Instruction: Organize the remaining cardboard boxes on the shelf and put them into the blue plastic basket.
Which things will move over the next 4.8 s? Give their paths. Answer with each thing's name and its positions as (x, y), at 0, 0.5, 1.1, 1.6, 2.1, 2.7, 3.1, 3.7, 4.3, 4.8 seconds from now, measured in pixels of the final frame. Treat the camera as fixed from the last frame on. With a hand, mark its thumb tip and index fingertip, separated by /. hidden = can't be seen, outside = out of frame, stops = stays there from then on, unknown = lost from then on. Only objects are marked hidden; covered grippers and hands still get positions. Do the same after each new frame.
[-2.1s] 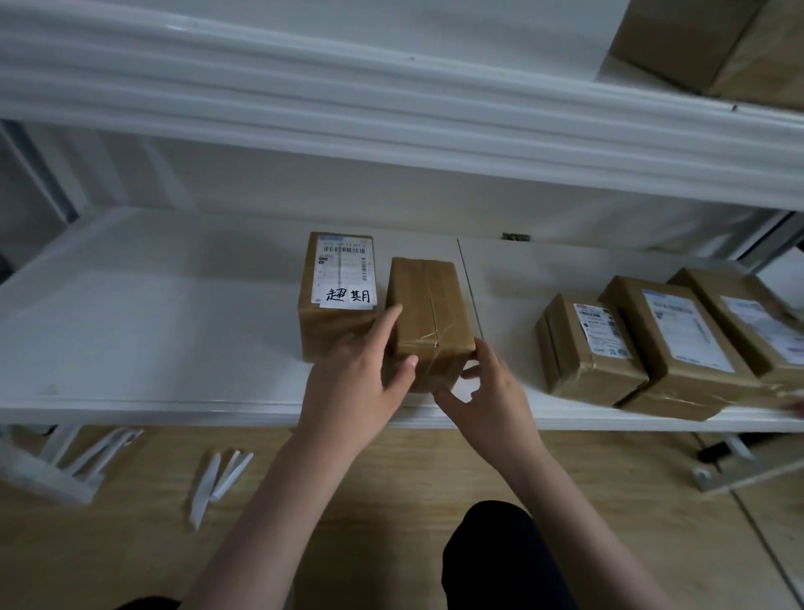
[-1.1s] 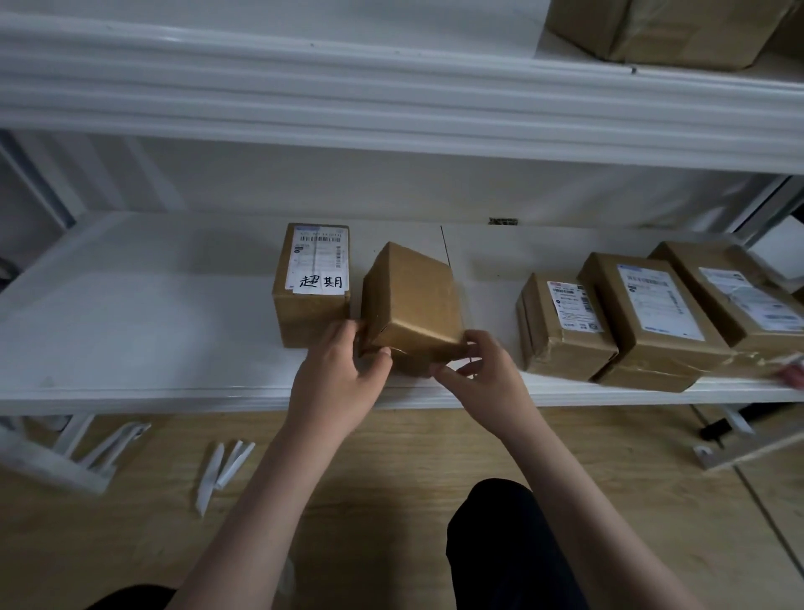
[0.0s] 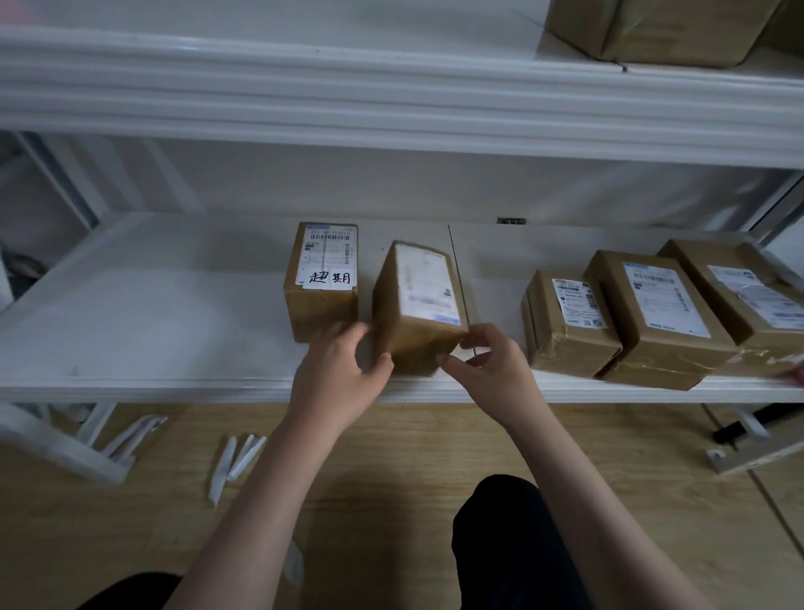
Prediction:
small cardboard box with printed shipping label: (418, 306) (422, 298) (446, 256) (462, 304) (499, 305) stops
small cardboard box with handwritten 超期 label: (323, 278) (323, 278) (323, 278) (323, 278) (323, 278) (323, 278) (325, 277) (323, 264) (309, 241) (314, 244)
left hand: (389, 351)/(378, 330) (409, 346)/(391, 298) (425, 336)/(396, 273) (446, 362)/(426, 302) (473, 358)/(463, 303) (324, 330)/(315, 303) (278, 330)/(240, 283) (324, 324)/(308, 260) (302, 311)/(276, 246) (303, 330)/(267, 257)
right hand: (438, 355)/(456, 336) (424, 359)/(442, 320) (462, 334)/(485, 283) (468, 362)/(486, 324) (482, 400)/(511, 370) (374, 344)/(392, 307) (322, 343)/(367, 288) (318, 324)/(351, 264) (316, 308)/(343, 253) (333, 328)/(365, 259)

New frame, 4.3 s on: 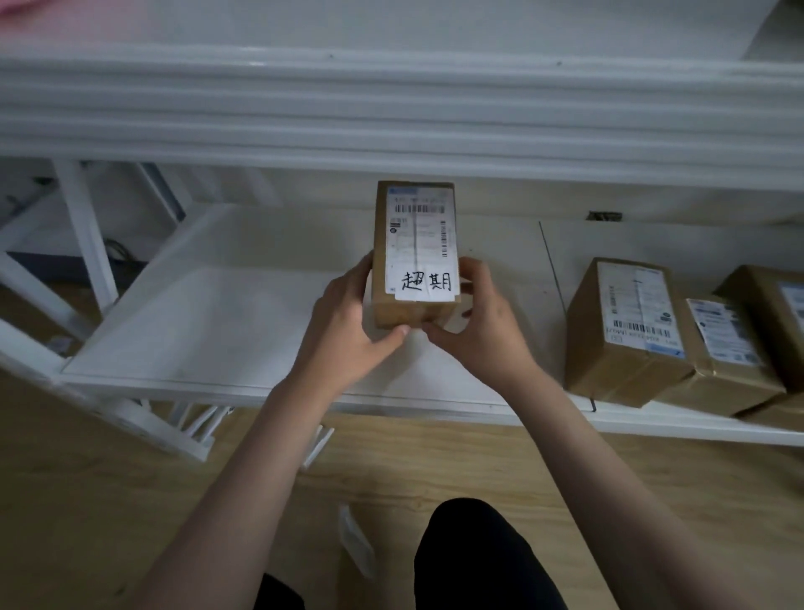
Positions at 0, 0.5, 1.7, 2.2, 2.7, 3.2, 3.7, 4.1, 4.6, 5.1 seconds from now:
small cardboard box with handwritten 超期 label: (417, 253) (445, 268) hidden hidden hidden hidden hidden hidden hidden hidden
left hand: (409, 329)/(383, 257) (425, 360)/(391, 279) unknown
right hand: (423, 326)/(453, 266) (462, 362)/(506, 288) unknown

